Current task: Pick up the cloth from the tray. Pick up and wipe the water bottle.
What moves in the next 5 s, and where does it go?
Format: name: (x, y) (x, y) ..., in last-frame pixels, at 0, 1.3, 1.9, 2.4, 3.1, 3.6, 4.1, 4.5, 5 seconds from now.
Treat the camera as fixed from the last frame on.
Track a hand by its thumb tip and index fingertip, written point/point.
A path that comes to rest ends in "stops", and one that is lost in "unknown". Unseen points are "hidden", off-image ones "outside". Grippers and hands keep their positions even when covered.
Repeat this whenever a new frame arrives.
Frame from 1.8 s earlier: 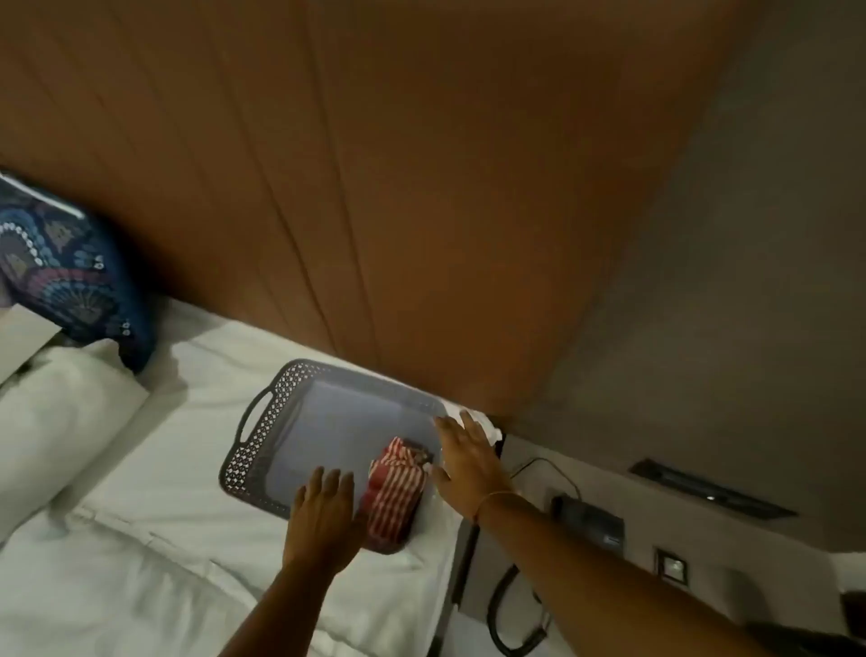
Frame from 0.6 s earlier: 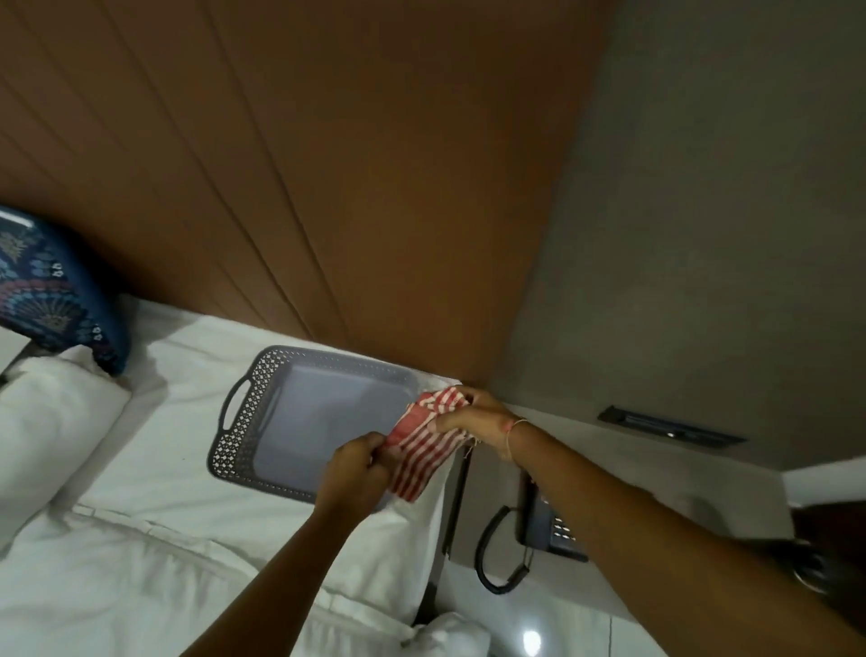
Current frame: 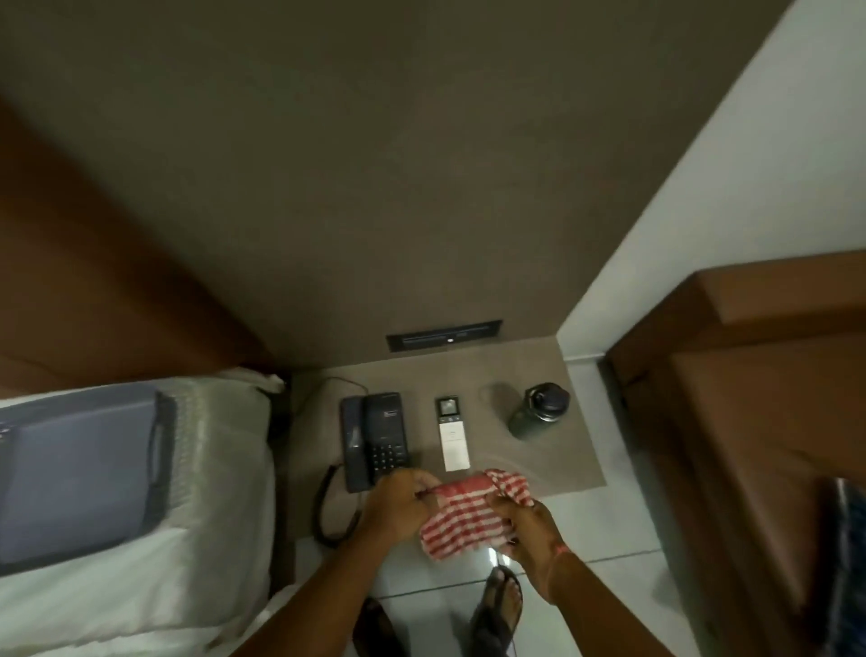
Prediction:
red and white checkered cloth: (470, 513) (636, 526) (650, 410) (775, 611) (633, 568) (662, 409) (614, 636) (616, 423) (601, 596)
green water bottle with black lid: (537, 410) (532, 416) (586, 461) (590, 439) (568, 398) (595, 460) (560, 431) (577, 491) (536, 396)
left hand: (440, 501)/(443, 495) (551, 399)/(531, 374) (613, 312)/(626, 346) (613, 289)/(629, 323) (621, 281)/(605, 318) (672, 316)/(635, 345) (617, 308)/(566, 319) (649, 327)/(595, 331) (585, 272)/(534, 283)
right hand: (488, 502)/(486, 504) (639, 526)/(658, 517) (674, 439)/(657, 365) (788, 584)/(760, 505) (661, 606)/(638, 515) (690, 437)/(688, 348) outside/(568, 594) (588, 511)/(567, 427) outside/(588, 586)

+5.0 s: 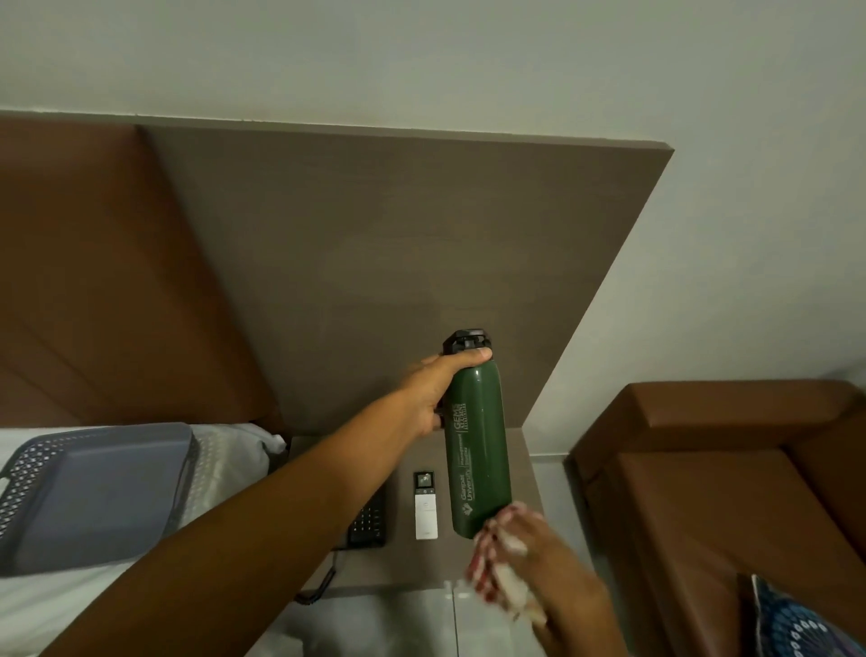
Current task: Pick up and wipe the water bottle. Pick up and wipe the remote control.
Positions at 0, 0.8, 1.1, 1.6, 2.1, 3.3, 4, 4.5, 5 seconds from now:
red and white checkered cloth: (502, 562) (492, 512) (477, 422) (534, 549) (556, 553) (544, 543) (530, 568) (524, 539) (446, 400)
green water bottle with black lid: (475, 436) (456, 423) (469, 456) (512, 425) (515, 450) (509, 469) (492, 479) stops
white remote control: (425, 505) (425, 505) (425, 505) (425, 505) (425, 505) (425, 505) (429, 497) (418, 490) (428, 479)
left hand: (495, 361)/(475, 367) (472, 352)/(463, 361) (470, 361)/(477, 374) (506, 401)/(493, 385) (516, 478)/(499, 444) (515, 499)/(500, 462) (441, 505)/(420, 496) (417, 473)/(432, 490) (416, 445)/(450, 464)
right hand: (511, 608)/(485, 531) (486, 522)/(477, 479) (480, 435)/(478, 391) (571, 572)/(545, 533) (561, 545)/(571, 541) (559, 536)/(562, 532) (540, 557)/(552, 559) (522, 538)/(539, 522) (442, 416)/(452, 375)

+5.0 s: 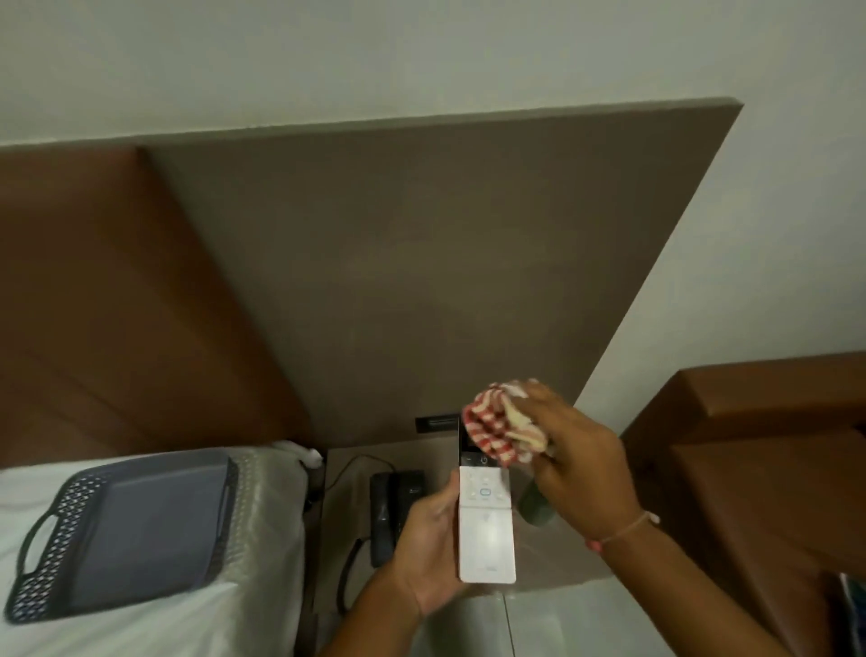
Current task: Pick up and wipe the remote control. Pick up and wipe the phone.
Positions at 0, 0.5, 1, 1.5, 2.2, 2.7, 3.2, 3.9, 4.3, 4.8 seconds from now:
red and white checkered cloth: (502, 423) (498, 529) (486, 418) (508, 537) (495, 582) (614, 550) (591, 535) (584, 551) (517, 554) (438, 526)
white remote control: (486, 507) (480, 462) (503, 495) (462, 451) (470, 473) (474, 500) (468, 517) (469, 512) stops
left hand: (469, 470)/(508, 487) (472, 463)/(512, 478) (492, 450)/(522, 459) (442, 433)/(482, 444) (452, 454)/(487, 466) (461, 488)/(471, 498) (459, 508)/(462, 519) (456, 504)/(456, 512) (411, 513)/(411, 499) (368, 532)/(342, 500)
right hand: (500, 443)/(505, 393) (498, 601)/(463, 523) (495, 441)/(478, 394) (519, 563)/(495, 504) (524, 590)/(473, 559) (618, 552)/(621, 540) (602, 528)/(606, 521) (591, 542)/(600, 538) (517, 543)/(528, 538) (435, 529)/(442, 514)

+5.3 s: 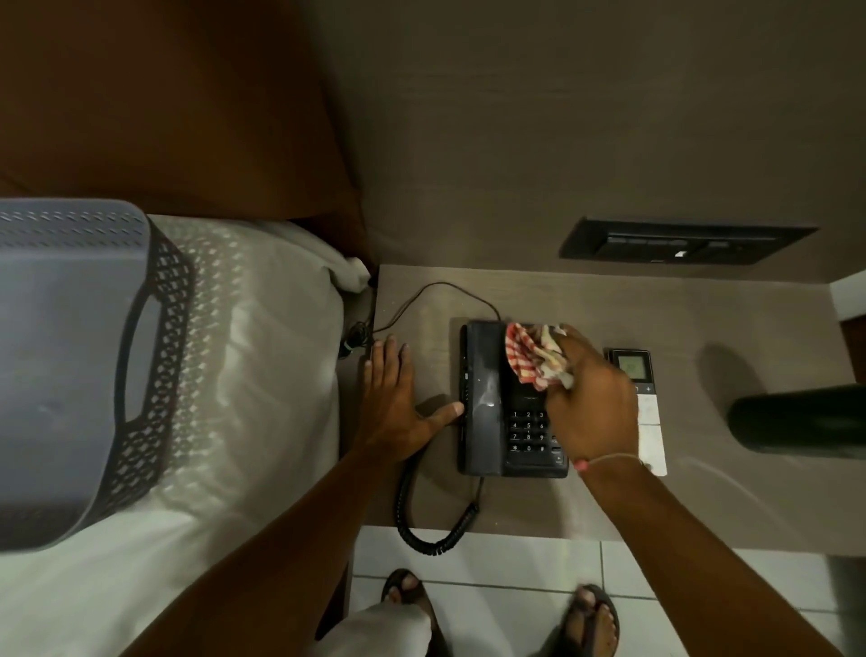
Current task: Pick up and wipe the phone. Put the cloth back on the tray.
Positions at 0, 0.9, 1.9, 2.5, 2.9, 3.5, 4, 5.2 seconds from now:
red and white checkered cloth: (537, 355) (504, 331) (494, 341) (540, 451) (541, 366) (519, 351) (510, 491) (10, 387)
left hand: (462, 406)/(405, 343) (462, 407)/(404, 342) (462, 406)/(404, 342) (460, 407)/(401, 342) (460, 406)/(399, 344) (459, 406)/(398, 345) (459, 405)/(398, 345) outside
right hand: (546, 380)/(553, 331) (520, 362)/(501, 309) (500, 373)/(467, 338) (568, 479)/(539, 428) (540, 415)/(518, 359) (529, 383)/(513, 327) (496, 536)/(467, 510) (19, 309)/(47, 267)

